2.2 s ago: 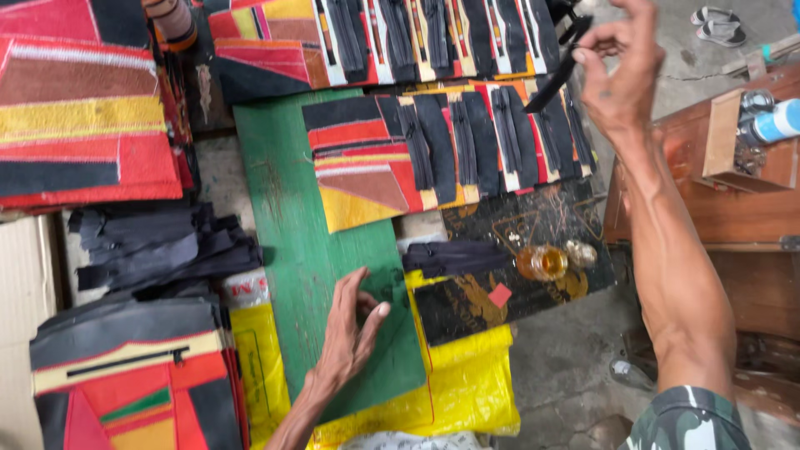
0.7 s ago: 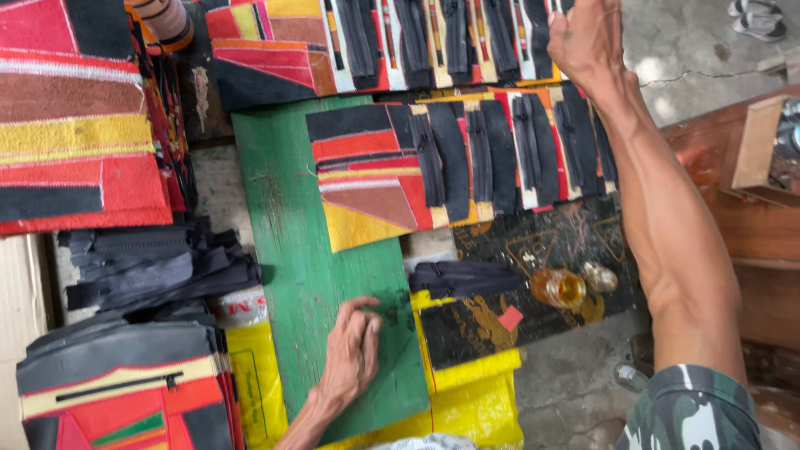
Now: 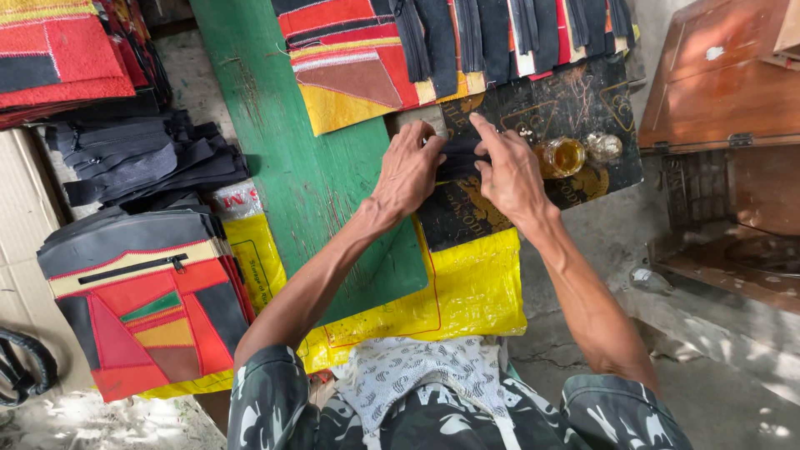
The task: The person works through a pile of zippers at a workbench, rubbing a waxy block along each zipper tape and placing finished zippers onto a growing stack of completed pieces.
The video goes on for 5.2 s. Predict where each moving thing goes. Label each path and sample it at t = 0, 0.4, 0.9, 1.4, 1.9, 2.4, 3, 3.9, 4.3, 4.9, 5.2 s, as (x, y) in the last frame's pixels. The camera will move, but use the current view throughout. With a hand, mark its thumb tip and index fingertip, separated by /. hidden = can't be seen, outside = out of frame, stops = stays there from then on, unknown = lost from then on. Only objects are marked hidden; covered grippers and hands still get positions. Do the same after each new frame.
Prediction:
black zipper: hidden (467, 158) (480, 159) (511, 219) (504, 225) (488, 236) (480, 234) (481, 230) (474, 229) (473, 226) (480, 225)
left hand: (443, 159)/(445, 142) (458, 175)/(462, 155) (466, 172)/(465, 164) (493, 224)/(490, 223) (483, 230)/(478, 230) (457, 249)/(452, 230) (440, 247)/(437, 228) (439, 242)/(439, 223) (432, 230)/(423, 225) (434, 232)/(422, 215) (435, 235)/(441, 205)
right hand: (485, 164)/(476, 112) (489, 174)/(479, 127) (505, 182)/(515, 154) (551, 244)/(580, 224) (535, 245)/(558, 222) (531, 245)/(559, 224) (510, 228)/(559, 212) (459, 237)/(541, 210) (460, 236)/(536, 206) (438, 243)/(517, 203) (480, 238)/(559, 204)

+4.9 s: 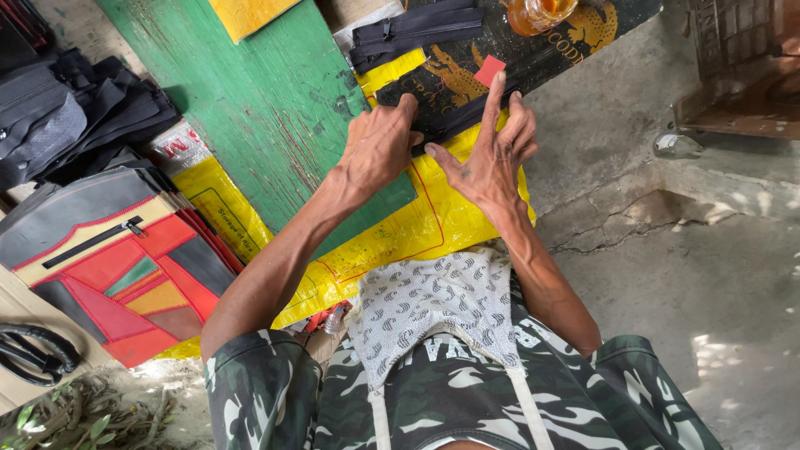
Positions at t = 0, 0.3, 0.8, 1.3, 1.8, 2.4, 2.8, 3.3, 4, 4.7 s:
left hand: (419, 137)/(402, 120) (419, 139)/(419, 103) (418, 136)/(428, 90) stops
right hand: (425, 148)/(502, 81) (468, 131)/(550, 71) (584, 34)/(554, 2) (603, 42)/(580, 4) (621, 99)/(639, 57) (514, 164)/(518, 99) (513, 165)/(511, 101) (484, 170)/(464, 126) (490, 173)/(473, 126) (463, 182)/(439, 141)

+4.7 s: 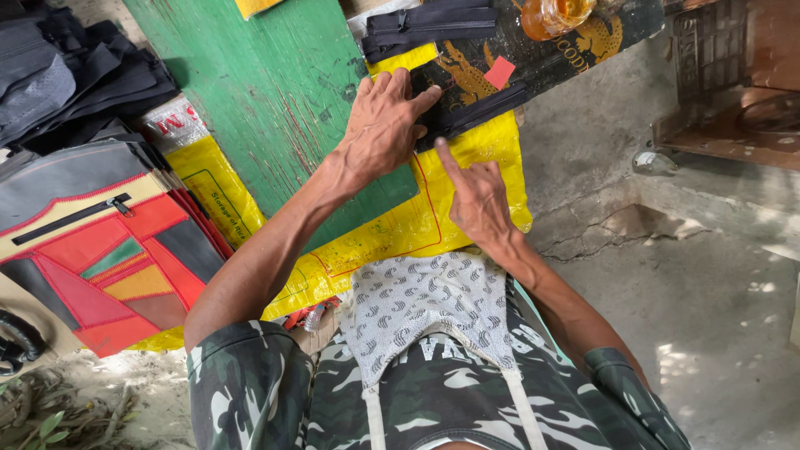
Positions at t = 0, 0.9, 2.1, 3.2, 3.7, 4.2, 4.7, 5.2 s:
right hand: (465, 181)/(446, 138) (481, 174)/(465, 130) (633, 37)/(601, 39) (548, 130)/(536, 99) (535, 142)/(514, 107) (545, 141)/(532, 97) (540, 144)/(525, 98) (615, 75)/(593, 57)

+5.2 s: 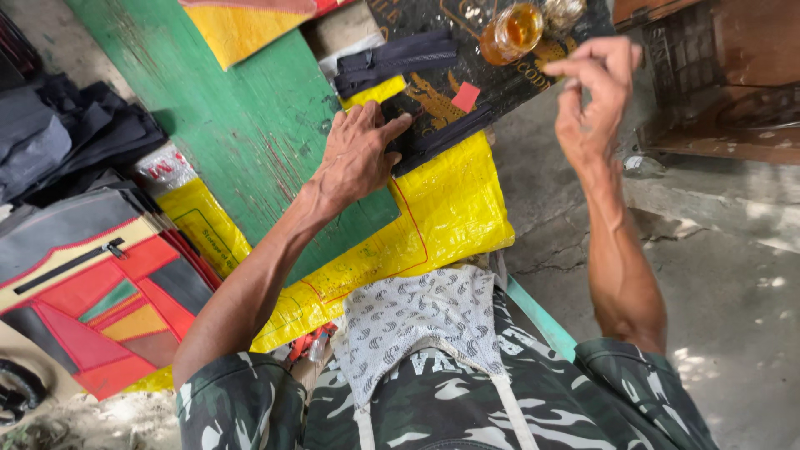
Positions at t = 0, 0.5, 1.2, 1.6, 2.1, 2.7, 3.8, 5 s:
left hand: (395, 161)/(409, 118) (399, 164)/(413, 122) (399, 162)/(413, 120) (399, 163)/(413, 118) (400, 164)/(415, 117) (401, 163)/(415, 115) (402, 161)/(417, 113) (401, 174)/(404, 163)
right hand: (567, 92)/(544, 77) (554, 66)/(521, 40) (579, 74)/(543, 53) (508, 162)/(489, 139) (485, 176)/(471, 138) (468, 186)/(450, 150) (458, 199)/(440, 160) (473, 152)/(462, 115)

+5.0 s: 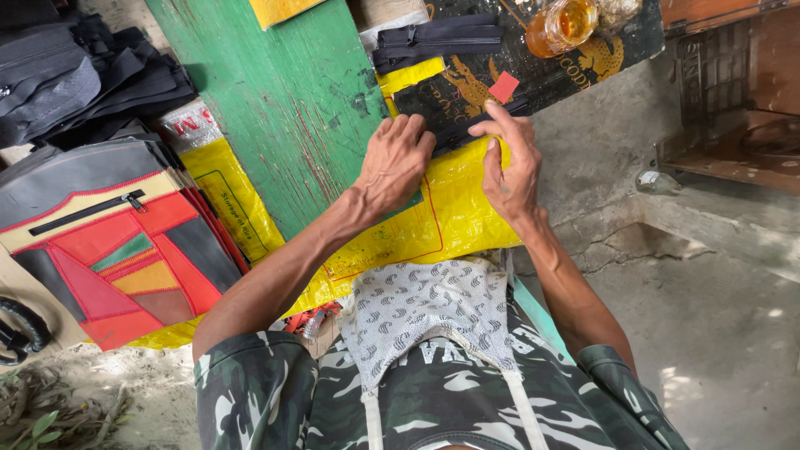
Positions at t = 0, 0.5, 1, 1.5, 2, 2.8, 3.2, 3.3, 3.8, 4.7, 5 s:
black zipper: (460, 132) (462, 134) (463, 128) (472, 127) stops
left hand: (419, 157)/(423, 146) (441, 160)/(445, 143) (406, 121)/(412, 92) (435, 154)/(431, 147) (436, 156)/(433, 145) (421, 155)/(473, 138) (421, 157)/(470, 140) (421, 157)/(471, 140) (419, 161)/(470, 141) (435, 152)/(437, 110) (430, 152)/(445, 110)
right hand: (493, 142)/(488, 104) (469, 146)/(449, 97) (496, 111)/(539, 66) (506, 117)/(544, 79) (508, 116)/(546, 75) (519, 112)/(556, 69) (520, 112)/(554, 70) (520, 112)/(554, 70) (512, 119)/(561, 85) (538, 126)/(599, 89) (605, 69)/(589, 31)

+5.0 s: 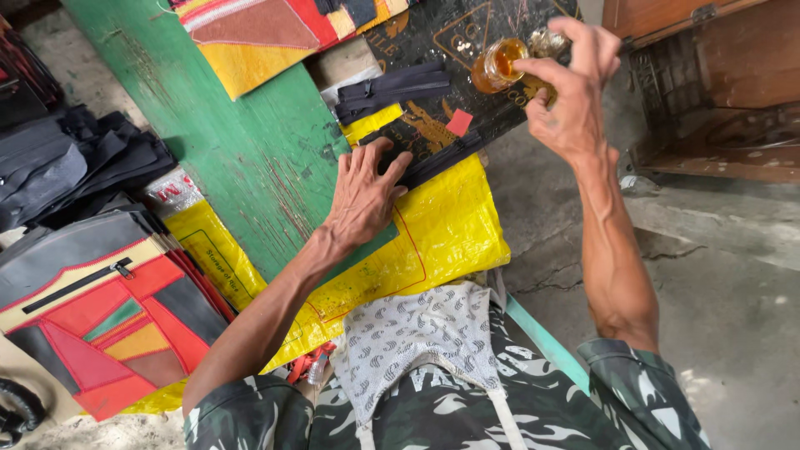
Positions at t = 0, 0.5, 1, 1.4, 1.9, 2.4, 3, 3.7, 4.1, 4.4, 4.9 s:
left hand: (400, 192)/(408, 154) (403, 193)/(409, 154) (411, 180)/(430, 139) (423, 172)/(467, 117) (422, 170)/(466, 126) (424, 168)/(467, 121) (420, 169)/(464, 119) (391, 164)/(412, 125) (390, 187)/(410, 137) stops
right hand: (543, 102)/(523, 73) (543, 89)/(515, 69) (552, 125)/(525, 112) (496, 203)/(501, 149) (575, 168)/(622, 97) (490, 216)/(486, 153) (488, 213)/(477, 151) (450, 232)/(418, 188) (445, 240)/(407, 192) (444, 230)/(409, 193) (445, 231)/(419, 188)

